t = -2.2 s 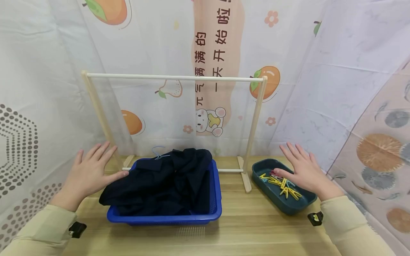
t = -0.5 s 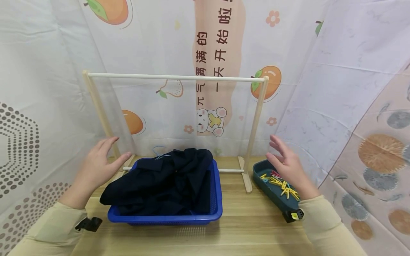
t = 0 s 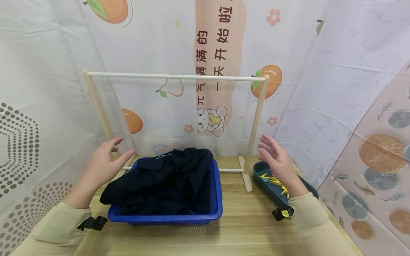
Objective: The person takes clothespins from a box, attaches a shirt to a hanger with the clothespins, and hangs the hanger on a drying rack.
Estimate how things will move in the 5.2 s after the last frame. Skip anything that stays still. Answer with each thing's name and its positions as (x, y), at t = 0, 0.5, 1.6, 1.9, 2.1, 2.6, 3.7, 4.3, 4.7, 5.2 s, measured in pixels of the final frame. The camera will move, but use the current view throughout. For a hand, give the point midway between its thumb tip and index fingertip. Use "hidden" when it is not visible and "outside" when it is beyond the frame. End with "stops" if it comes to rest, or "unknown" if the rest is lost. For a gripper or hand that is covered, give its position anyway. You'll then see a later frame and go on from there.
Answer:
left hand: (123, 145) (123, 146) (123, 149) (122, 151) (123, 153) (123, 158) (126, 174) (126, 178) (125, 179) (124, 182)
right hand: (261, 144) (252, 143) (232, 147) (228, 148) (225, 149) (218, 151) (212, 154) (209, 155) stops

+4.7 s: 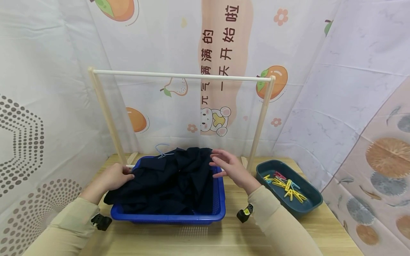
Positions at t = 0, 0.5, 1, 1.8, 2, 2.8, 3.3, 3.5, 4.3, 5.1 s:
dark navy shirt on a blue wire hanger: (168, 181) (168, 182) (168, 182) (168, 182) (168, 182) (168, 182) (167, 180) (167, 180) (167, 177) (167, 173)
left hand: (129, 177) (127, 181) (125, 184) (125, 187) (126, 184) (124, 185) (124, 179) (122, 177) (120, 171) (117, 162)
right hand: (212, 156) (211, 156) (211, 156) (208, 158) (207, 159) (201, 164) (198, 165) (198, 165) (203, 160) (210, 152)

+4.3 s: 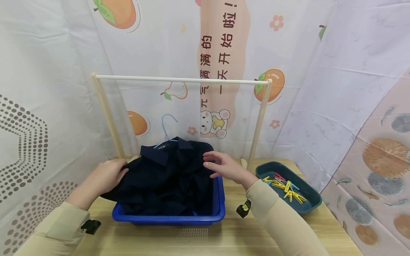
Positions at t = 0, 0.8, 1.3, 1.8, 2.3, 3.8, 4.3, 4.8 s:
dark navy shirt on a blue wire hanger: (167, 178) (168, 174) (168, 170) (171, 166) (174, 163) (182, 162) stops
left hand: (121, 172) (119, 164) (115, 160) (113, 153) (114, 148) (127, 146) (131, 148) (133, 149)
right hand: (203, 161) (209, 153) (215, 149) (224, 144) (233, 141) (257, 138) (268, 138) (278, 139)

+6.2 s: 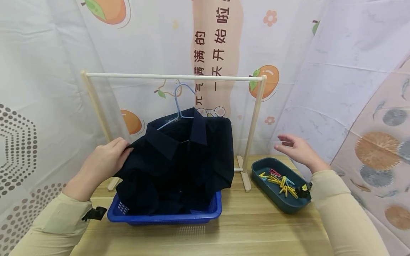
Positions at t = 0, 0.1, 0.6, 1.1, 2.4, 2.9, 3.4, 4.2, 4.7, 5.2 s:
right hand: (277, 142) (277, 143) (275, 149) (273, 153) (270, 168) (270, 172) (271, 173) (272, 178) (270, 180) (269, 182)

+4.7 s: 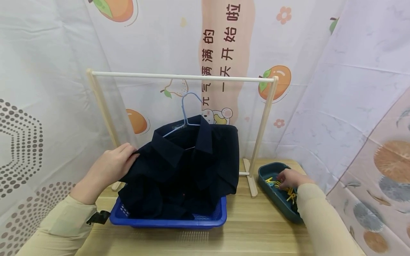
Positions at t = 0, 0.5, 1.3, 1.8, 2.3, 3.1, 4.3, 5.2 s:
yellow clothespin: hidden hidden hidden (278, 184) (278, 182) (280, 179) (281, 175) (282, 170)
right hand: (278, 186) (277, 188) (276, 188) (277, 188) (278, 188) (280, 185) (280, 177) (282, 172)

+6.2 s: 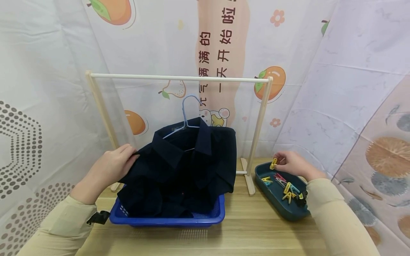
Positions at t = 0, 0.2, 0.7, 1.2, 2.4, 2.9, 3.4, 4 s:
yellow clothespin: (274, 164) (273, 163) (270, 161) (267, 158) (250, 155) (239, 154) (232, 151) (226, 143)
right hand: (275, 165) (274, 165) (271, 163) (267, 161) (250, 158) (240, 156) (233, 152) (227, 144)

